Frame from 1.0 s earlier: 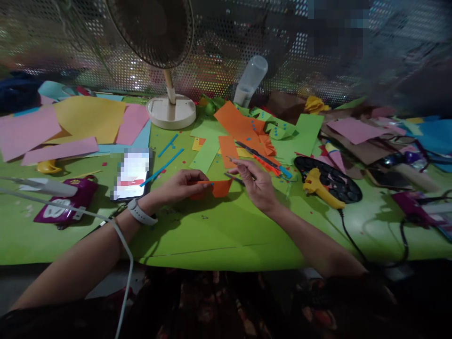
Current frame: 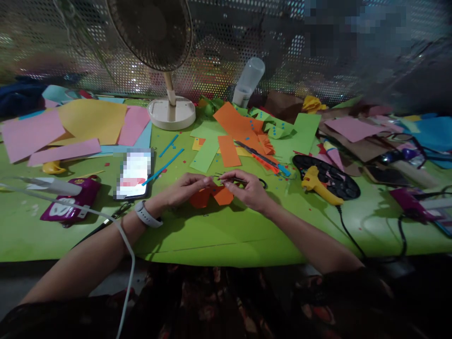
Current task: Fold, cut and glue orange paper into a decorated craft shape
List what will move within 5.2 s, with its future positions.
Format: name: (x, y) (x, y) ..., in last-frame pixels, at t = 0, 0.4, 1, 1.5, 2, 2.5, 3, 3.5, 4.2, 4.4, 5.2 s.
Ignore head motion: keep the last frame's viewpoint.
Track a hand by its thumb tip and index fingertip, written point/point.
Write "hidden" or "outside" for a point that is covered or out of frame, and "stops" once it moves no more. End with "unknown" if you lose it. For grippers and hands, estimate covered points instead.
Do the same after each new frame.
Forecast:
orange paper cutout with blue dots: (213, 195) (219, 194) (216, 174) (212, 184) stops
metal tweezers: (232, 181) (233, 181) (242, 171) (237, 178) (238, 171) (295, 145) (297, 162) (297, 168) (291, 172) stops
left hand: (213, 180)/(214, 192) (217, 190)/(215, 194) (197, 170)/(198, 181) (187, 160)/(182, 179) (187, 158)/(184, 173) (192, 162)/(189, 176) (195, 164)/(190, 177) (197, 165)/(191, 179) stops
right hand: (224, 185)/(219, 180) (223, 185)/(219, 181) (232, 171)/(229, 168) (226, 178)/(221, 176) (229, 174)/(221, 164) (301, 137)/(287, 141) (294, 162)/(289, 161) (293, 171)/(287, 169) (286, 172)/(281, 171) stops

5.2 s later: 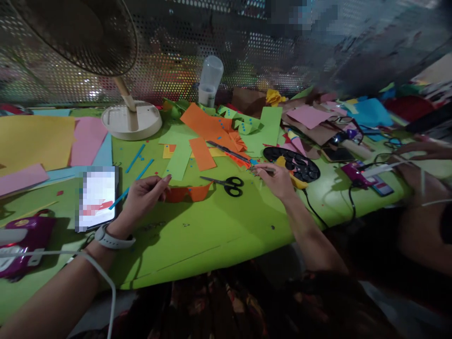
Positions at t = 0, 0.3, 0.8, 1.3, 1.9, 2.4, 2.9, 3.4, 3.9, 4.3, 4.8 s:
metal tweezers: (263, 168) (238, 172) (220, 165) (224, 172) stops
yellow hot glue gun: (289, 173) (289, 173) (289, 173) (289, 173) (286, 171) (265, 170) (220, 190) (218, 193) stops
black scissors: (225, 184) (225, 184) (223, 186) (205, 184) stops
left hand: (170, 180)/(167, 194) (184, 193)/(184, 182) (185, 196)/(188, 186) (183, 195)/(187, 188) (186, 197)/(189, 188) (187, 196)/(186, 195) (180, 195)/(184, 194) (180, 197)/(184, 195) stops
right hand: (257, 169)/(253, 167) (233, 172)/(229, 170) (215, 166)/(212, 165) (237, 182)/(225, 167) (291, 181)/(296, 175) (252, 181)/(253, 176) (212, 204)/(215, 198) (211, 206)/(212, 201) stops

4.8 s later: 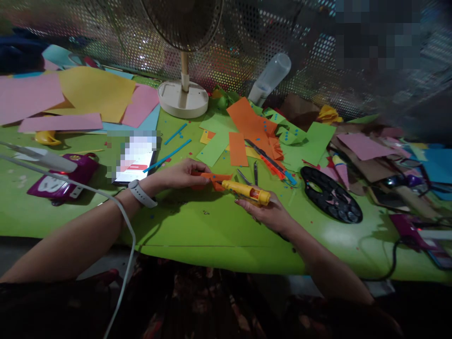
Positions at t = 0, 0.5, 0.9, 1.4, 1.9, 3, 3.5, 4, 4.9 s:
metal tweezers: (256, 172) (256, 172) (256, 172) (256, 172) (257, 170) (266, 167) (262, 167) (260, 169) (259, 169)
yellow hot glue gun: (247, 191) (250, 194) (323, 191) (316, 198) (327, 203) stops
right hand: (237, 202)/(238, 198) (245, 204)/(252, 205) (311, 196)/(323, 193) (304, 193)/(302, 192) (259, 174)/(260, 176) (269, 162)/(266, 163) (256, 164)/(252, 164) (252, 166)/(248, 165) (251, 166)/(247, 166)

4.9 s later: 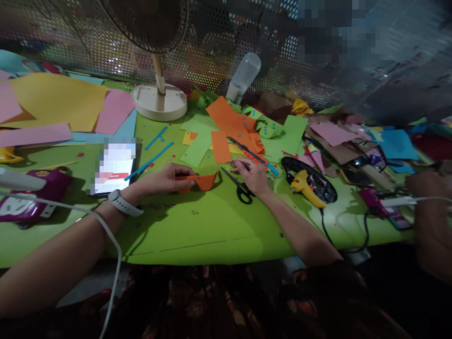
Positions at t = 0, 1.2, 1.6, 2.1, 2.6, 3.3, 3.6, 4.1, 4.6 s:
metal tweezers: (242, 165) (241, 162) (228, 178) (229, 182) (229, 183) (228, 184) (228, 186) stops
left hand: (196, 185)/(195, 187) (196, 183)/(197, 183) (202, 182)/(202, 186) (203, 184)/(203, 187) (203, 183)/(202, 185) (202, 183)/(202, 186) (203, 186)/(205, 188) (204, 189)/(207, 191) (205, 191)/(206, 191)
right hand: (234, 163)/(231, 163) (238, 160)/(235, 160) (230, 181)/(226, 177) (226, 184)/(221, 179) (231, 183)/(226, 176) (227, 186)/(224, 177) (226, 188)/(223, 181) (226, 189)/(221, 183) (224, 190)/(218, 185)

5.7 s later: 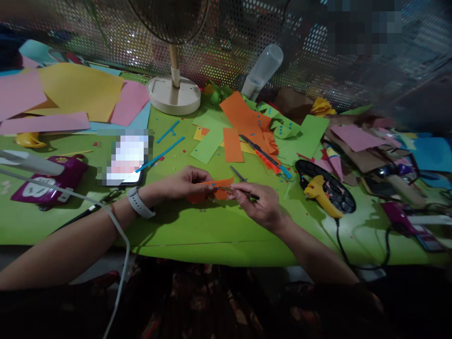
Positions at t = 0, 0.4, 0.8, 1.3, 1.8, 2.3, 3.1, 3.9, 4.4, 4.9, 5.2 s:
orange paper cutout with blue dots: (212, 191) (212, 191) (216, 197) (217, 200) (217, 202) (225, 166) (209, 164) (203, 156) (202, 155) stops
metal tweezers: (236, 192) (246, 182) (244, 171) (242, 172) (241, 174) (246, 164) (257, 156) (257, 165) stops
yellow hot glue gun: (320, 195) (320, 195) (320, 195) (320, 195) (320, 195) (320, 195) (320, 195) (319, 191) (354, 182) (243, 170) (240, 172)
left hand: (218, 190)/(215, 195) (216, 191)/(214, 197) (218, 205)/(216, 203) (218, 205)/(217, 207) (218, 206)/(216, 210) (204, 164)/(200, 185) (217, 176)/(218, 178) (211, 167)/(212, 168) (209, 166)/(210, 167) (207, 163)/(209, 164) (207, 163)/(210, 163)
right hand: (234, 194)/(226, 187) (241, 181)/(231, 171) (228, 190)/(223, 178) (227, 195)/(219, 186) (226, 196)/(220, 186) (245, 170)/(245, 161) (243, 171)/(241, 171) (320, 205)/(328, 196) (329, 181)/(328, 178) (230, 184)/(229, 178) (229, 185)/(228, 179)

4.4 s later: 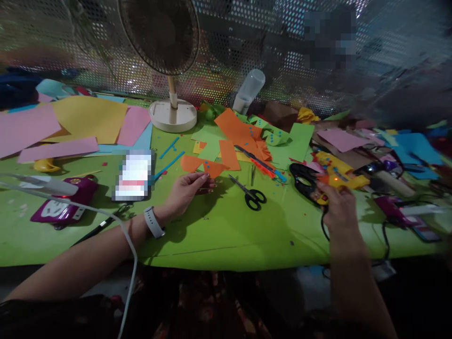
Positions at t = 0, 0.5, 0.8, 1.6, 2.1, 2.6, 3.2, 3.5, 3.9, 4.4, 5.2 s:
metal tweezers: (253, 173) (253, 173) (253, 173) (253, 173) (253, 173) (253, 173) (253, 173) (253, 173) (253, 173) (254, 172) (258, 159)
yellow hot glue gun: (340, 181) (240, 178) (238, 179) (238, 179) (238, 180) (237, 179) (243, 186) (289, 184) (312, 193) (317, 195) (317, 195)
right hand: (319, 182)/(319, 179) (230, 191)/(228, 186) (229, 192)/(228, 186) (228, 192)/(227, 188) (228, 192)/(227, 187) (228, 192)/(227, 186) (244, 196)/(243, 189) (288, 192)/(290, 184) (313, 200)/(314, 193) (256, 178)/(246, 181) (259, 160)/(259, 159)

